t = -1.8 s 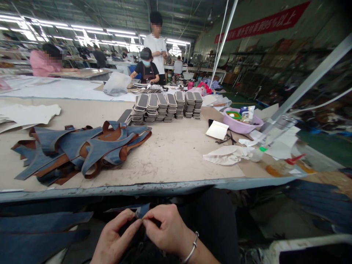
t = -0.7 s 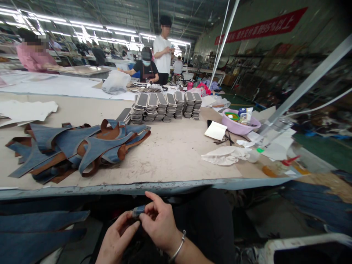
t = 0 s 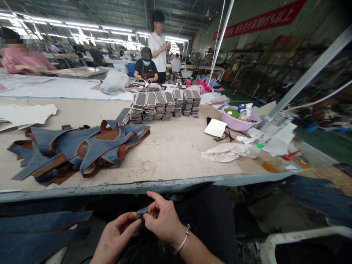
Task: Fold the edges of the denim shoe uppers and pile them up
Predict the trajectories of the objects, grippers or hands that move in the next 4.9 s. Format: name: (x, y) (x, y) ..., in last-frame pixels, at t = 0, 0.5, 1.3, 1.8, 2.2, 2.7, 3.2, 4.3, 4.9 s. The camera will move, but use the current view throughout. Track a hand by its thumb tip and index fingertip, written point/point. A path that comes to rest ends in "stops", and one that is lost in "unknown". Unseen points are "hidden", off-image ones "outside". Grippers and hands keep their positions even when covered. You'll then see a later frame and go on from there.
blue denim shoe upper with brown lining: (142, 213) (138, 216) (146, 213) (142, 235) (126, 197) (153, 199) (144, 215) (141, 217) (145, 226)
left hand: (142, 220)/(142, 219) (136, 218)/(137, 221) (141, 236)/(142, 235) (131, 238)/(133, 244) unknown
right hand: (146, 216)/(145, 194) (144, 211)/(145, 207) (145, 216)/(149, 228) (157, 196)/(155, 214) (152, 213)/(137, 222) (160, 190)/(150, 193) (152, 197)/(142, 207) (143, 213)/(139, 215) (138, 234)/(142, 245)

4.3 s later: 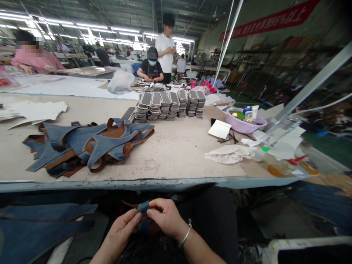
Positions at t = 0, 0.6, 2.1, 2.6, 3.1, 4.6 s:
blue denim shoe upper with brown lining: (144, 213) (147, 222) (107, 145) stops
blue denim shoe upper with brown lining: (33, 235) (33, 235) (27, 246) (4, 242) outside (141, 205)
left hand: (144, 214)/(147, 219) (142, 222)/(142, 230) (15, 229)/(4, 241) outside outside (141, 201)/(138, 199)
right hand: (147, 209)/(143, 210) (142, 228)/(145, 239) (143, 211)/(143, 215) unknown

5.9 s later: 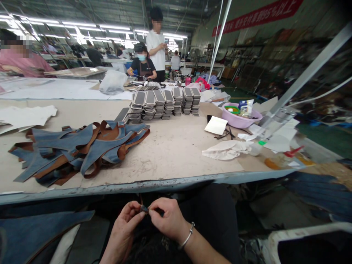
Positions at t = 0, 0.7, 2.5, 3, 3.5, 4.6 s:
blue denim shoe upper with brown lining: (144, 211) (148, 206) (154, 218) (139, 203) (163, 182) (152, 189)
left hand: (145, 211)/(139, 207) (149, 212)/(146, 205) unknown
right hand: (151, 210)/(147, 214) (152, 209)/(150, 192) (152, 206)/(155, 221) (146, 198)/(140, 210) (170, 188)/(158, 190) (137, 234)/(132, 233)

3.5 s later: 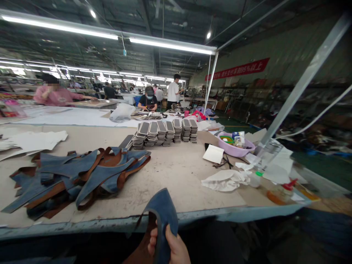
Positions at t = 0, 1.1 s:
blue denim shoe upper with brown lining: (162, 216) (150, 224)
left hand: (148, 225)/(155, 226) outside
right hand: (169, 223)/(156, 226) outside

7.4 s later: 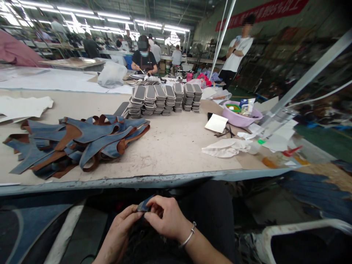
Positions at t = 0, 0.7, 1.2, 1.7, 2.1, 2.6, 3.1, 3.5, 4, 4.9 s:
blue denim shoe upper with brown lining: (144, 208) (146, 206) (146, 208) (144, 211) (146, 217) (153, 217) (151, 230) (134, 212) (169, 187) (150, 191)
left hand: (143, 212)/(145, 212) (147, 213)/(145, 214) (144, 212)/(144, 217) (143, 212)/(142, 220) (145, 216)/(143, 225) (155, 234)/(160, 233) (149, 236)/(150, 247) (127, 181)/(138, 183) (155, 234)/(161, 239) (135, 210)/(136, 210)
right hand: (148, 215)/(146, 209) (150, 211)/(148, 190) (151, 212)/(146, 194) (148, 210)/(148, 196) (141, 221)/(148, 231) (153, 208)/(153, 220) (155, 199)/(154, 212) (155, 211)/(149, 213) (184, 176)/(174, 171) (149, 213)/(146, 211)

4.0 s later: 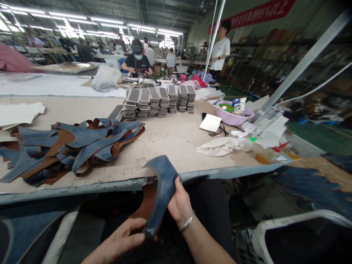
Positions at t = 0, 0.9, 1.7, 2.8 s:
blue denim shoe upper with brown lining: (162, 187) (144, 192) (140, 212) (138, 221)
left hand: (147, 234)/(155, 238) (128, 212)/(129, 212) (141, 214)/(139, 220) (136, 214)/(132, 226)
right hand: (178, 175)/(168, 171) (142, 214)/(140, 213) (143, 207)/(143, 216) (137, 225)/(139, 233)

